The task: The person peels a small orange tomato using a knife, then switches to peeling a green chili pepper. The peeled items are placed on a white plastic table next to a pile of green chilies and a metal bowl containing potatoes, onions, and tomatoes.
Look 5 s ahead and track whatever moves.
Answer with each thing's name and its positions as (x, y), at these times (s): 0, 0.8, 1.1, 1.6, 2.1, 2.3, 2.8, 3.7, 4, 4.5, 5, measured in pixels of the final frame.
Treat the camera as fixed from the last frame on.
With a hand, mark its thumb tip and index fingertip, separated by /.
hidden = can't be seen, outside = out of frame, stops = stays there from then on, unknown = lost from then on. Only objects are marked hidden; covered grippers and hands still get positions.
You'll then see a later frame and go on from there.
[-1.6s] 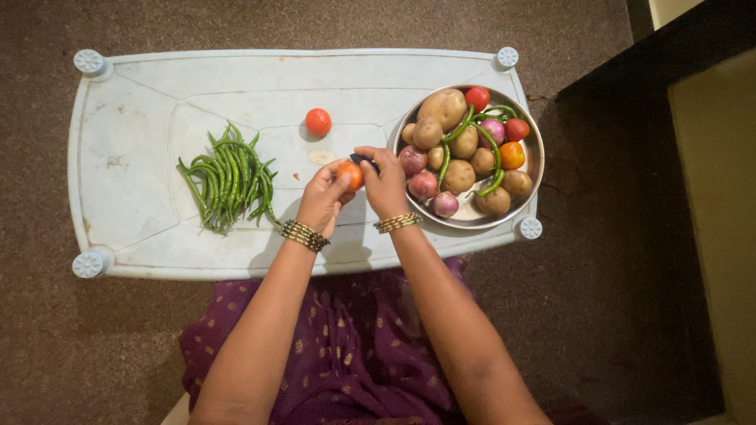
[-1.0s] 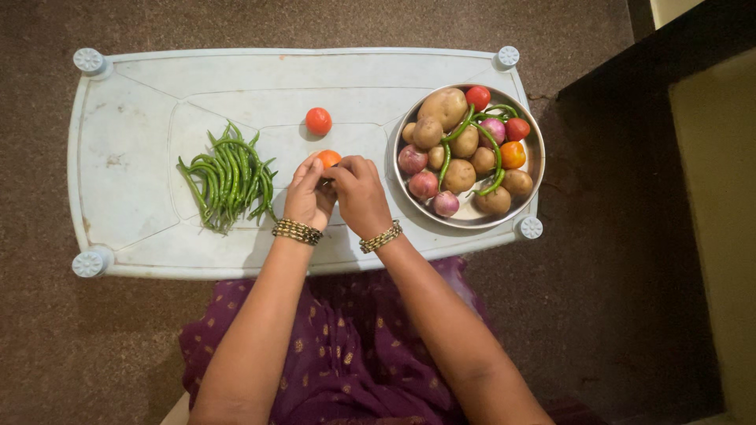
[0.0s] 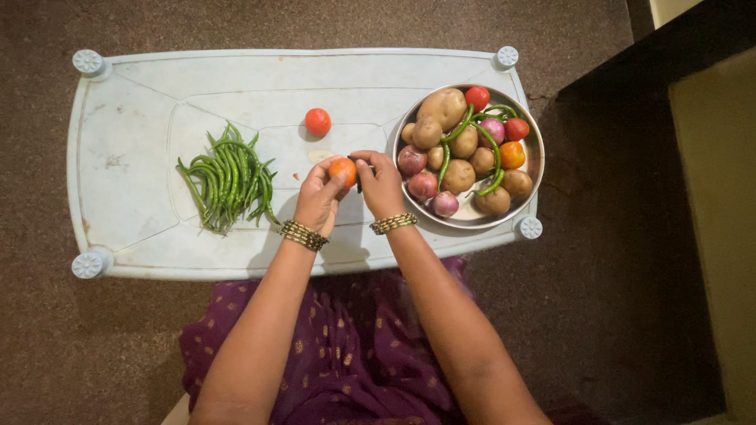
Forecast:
small orange tomato: (341, 172) (328, 164) (350, 173) (336, 169) (325, 161) (330, 164) (350, 172) (332, 163) (337, 168) (346, 178) (325, 165)
small black cloth: (358, 179) (339, 173) (366, 176) (354, 171) (338, 176) (352, 171) (368, 163) (334, 177) (346, 174) (364, 170) hidden
left hand: (341, 172)/(340, 159) (324, 165)/(330, 158) (346, 174)/(348, 161) (332, 166)/(339, 159) (312, 162)/(323, 152) (319, 164)/(325, 151) (346, 180)/(346, 156) (323, 168)/(328, 153) (338, 170)/(345, 160) (350, 178)/(347, 159) (310, 163)/(318, 153)
right hand: (360, 162)/(355, 156) (342, 173)/(339, 164) (365, 160)/(358, 158) (350, 168)/(348, 160) (340, 177)/(339, 170) (349, 169)/(351, 159) (367, 161)/(363, 152) (336, 179)/(333, 172) (349, 169)/(344, 161) (359, 163)/(353, 159) (336, 187)/(333, 182)

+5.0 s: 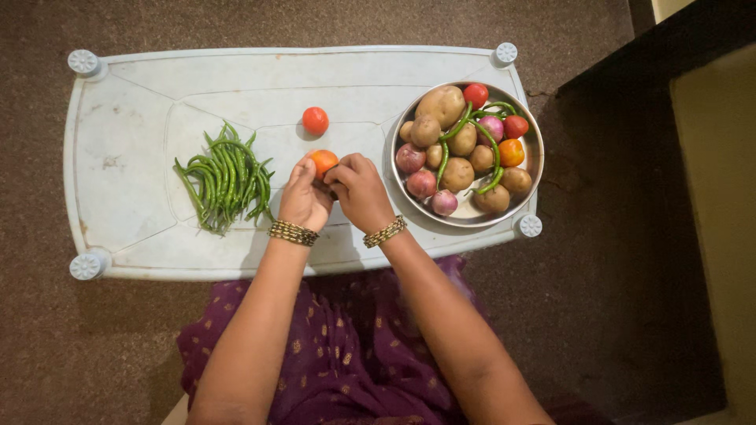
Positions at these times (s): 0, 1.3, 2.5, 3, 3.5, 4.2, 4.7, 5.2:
small orange tomato: (323, 163) (343, 172) (351, 172) (347, 171) (329, 161) (344, 172) (348, 173) (327, 161)
small black cloth: hidden (363, 168) (367, 173) (363, 165) (329, 185) (349, 173) (362, 166) (349, 173)
left hand: (307, 161)/(315, 151) (345, 176)/(343, 156) (339, 171)/(349, 156) (341, 172)/(346, 156) (313, 162)/(323, 156) (342, 174)/(342, 159) (344, 174)/(344, 157) (316, 163)/(313, 157)
right hand: (334, 185)/(330, 180) (359, 159)/(355, 155) (365, 155)/(356, 156) (361, 156)/(356, 152) (333, 183)/(330, 176) (355, 163)/(350, 157) (361, 156)/(358, 153) (331, 182)/(330, 176)

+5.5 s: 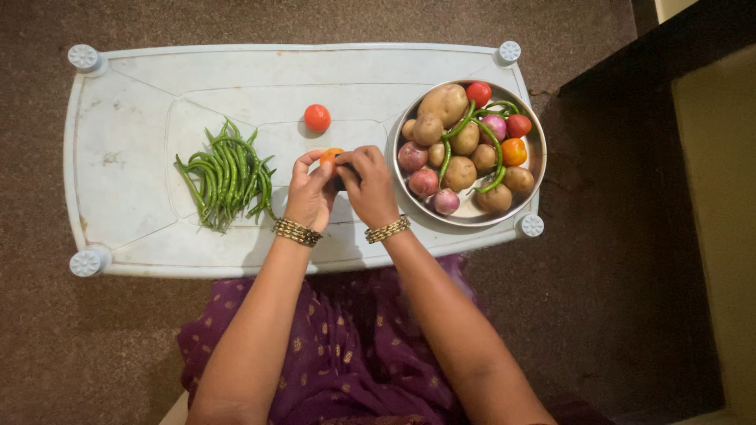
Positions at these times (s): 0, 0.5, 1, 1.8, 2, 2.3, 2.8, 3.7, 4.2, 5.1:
small orange tomato: (332, 158) (357, 175) (330, 158) (344, 167) (358, 174) (338, 164) (330, 157) (329, 159) (342, 176) (335, 115)
small black cloth: (341, 175) (371, 171) (338, 178) (361, 171) (371, 171) (356, 172) (338, 176) (335, 180) (382, 158) (513, 142)
left hand: (326, 164)/(320, 154) (357, 183)/(356, 158) (322, 163)/(320, 153) (345, 173)/(339, 155) (354, 180)/(352, 158) (333, 169)/(329, 154) (322, 161)/(317, 152) (321, 162)/(324, 152) (355, 183)/(341, 165) (339, 118)/(325, 103)
right hand: (341, 168)/(340, 160) (368, 154)/(362, 157) (336, 178)/(336, 171) (359, 158)/(357, 154) (369, 153)/(363, 154) (351, 165)/(350, 159) (339, 173)/(336, 166) (335, 179)/(334, 173) (382, 152)/(385, 142) (522, 141)/(537, 136)

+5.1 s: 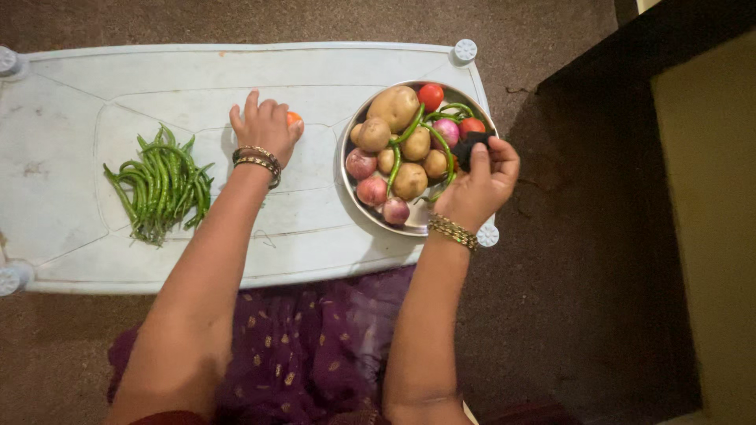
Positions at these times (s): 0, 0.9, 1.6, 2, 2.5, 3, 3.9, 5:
small black cloth: (470, 149) (483, 161) hidden hidden (332, 196) (332, 187) (338, 172) (356, 161)
green chili pepper: (410, 128) (416, 114) (310, 185) (298, 173) (292, 170) (290, 171) (315, 186) (326, 205)
long curved green chili pepper: (449, 161) (449, 161) (453, 144) (390, 149) (307, 156) (292, 164) (316, 179) (325, 202)
left hand: (300, 125)/(285, 110) (409, 147)/(401, 141) (324, 216)/(321, 212) (313, 200)/(312, 198) (312, 197)/(315, 192) (306, 195)/(305, 197) (320, 213)/(317, 216) (325, 226)/(322, 227)
right hand: (479, 148)/(494, 142) (487, 165)/(481, 149) (446, 151)/(462, 157) (452, 143)/(460, 151) (321, 177)/(329, 175) (335, 169)/(329, 161) (328, 164)/(325, 151) (342, 161)/(345, 146)

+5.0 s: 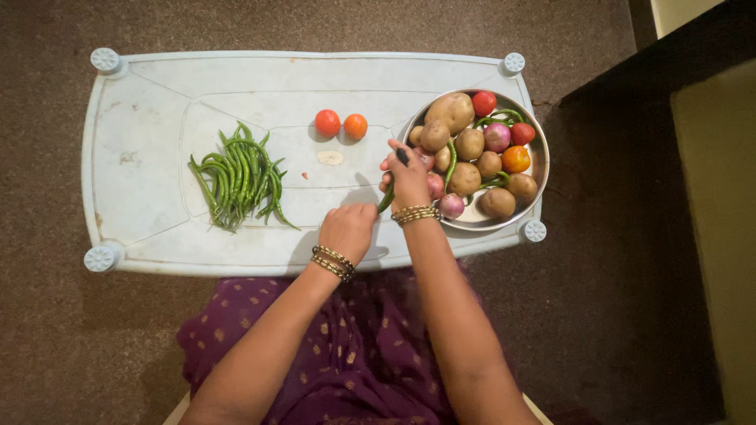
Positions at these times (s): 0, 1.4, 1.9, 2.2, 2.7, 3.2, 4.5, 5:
small black cloth: (400, 158) (399, 159) (359, 185) (357, 178) (393, 157) (386, 174) (377, 167) (384, 163)
green chili pepper: (386, 192) (385, 190) (349, 157) (344, 160) (382, 187) (355, 164) (366, 171) (373, 177)
long curved green chili pepper: (390, 189) (389, 186) (354, 154) (349, 155) (386, 182) (360, 158) (371, 165) (378, 171)
left hand: (373, 216)/(369, 217) (373, 214)/(366, 213) (352, 194)/(350, 192) (348, 200)/(345, 194) (370, 213)/(367, 215) (355, 195)/(347, 198) (362, 201)/(355, 205) (362, 206)/(358, 208)
right hand: (388, 157)/(389, 143) (387, 154)/(385, 149) (371, 161)/(351, 159) (347, 179)/(344, 165) (382, 158)/(383, 143) (390, 150)/(384, 153) (365, 163)/(360, 162) (372, 158)/(367, 158)

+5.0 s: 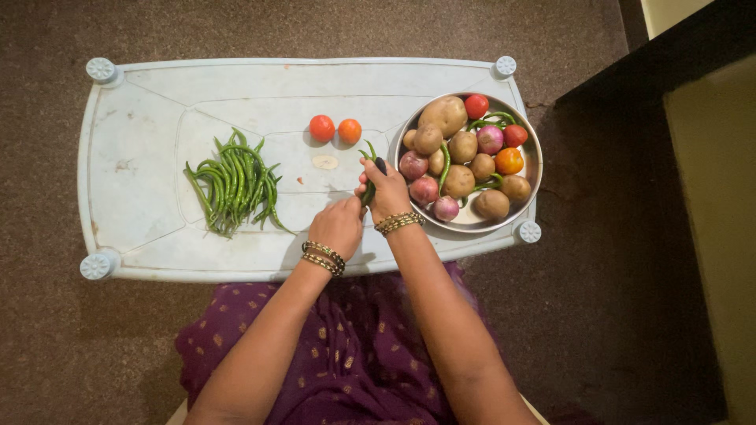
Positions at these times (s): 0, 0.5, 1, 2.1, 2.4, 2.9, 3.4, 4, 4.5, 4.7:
small black cloth: (379, 166) (388, 163) (390, 160) (361, 181) (370, 173) (388, 171) (376, 170) (345, 184) (377, 166) (394, 157)
green chili pepper: (369, 181) (373, 186) (377, 187) (353, 171) (362, 174) (366, 174) (352, 168) (339, 161) (369, 185) (382, 193)
long curved green chili pepper: (373, 175) (378, 183) (382, 184) (362, 165) (372, 166) (375, 168) (359, 162) (344, 158) (373, 180) (387, 189)
left hand: (358, 210)/(354, 212) (364, 211)/(358, 215) (365, 215)/(359, 217) (352, 200)/(347, 206) (360, 205)/(352, 211) (361, 205)/(353, 208) (352, 196)/(344, 200) (341, 200)/(338, 199) (360, 213)/(357, 214) (370, 215)/(365, 218)
right hand: (367, 161)/(362, 162) (375, 156)/(369, 158) (380, 150)/(370, 154) (348, 170)/(347, 173) (357, 164)/(354, 166) (399, 149)/(390, 151) (380, 161)/(371, 153) (340, 182)/(336, 175) (369, 163)/(369, 152) (387, 155)/(386, 144)

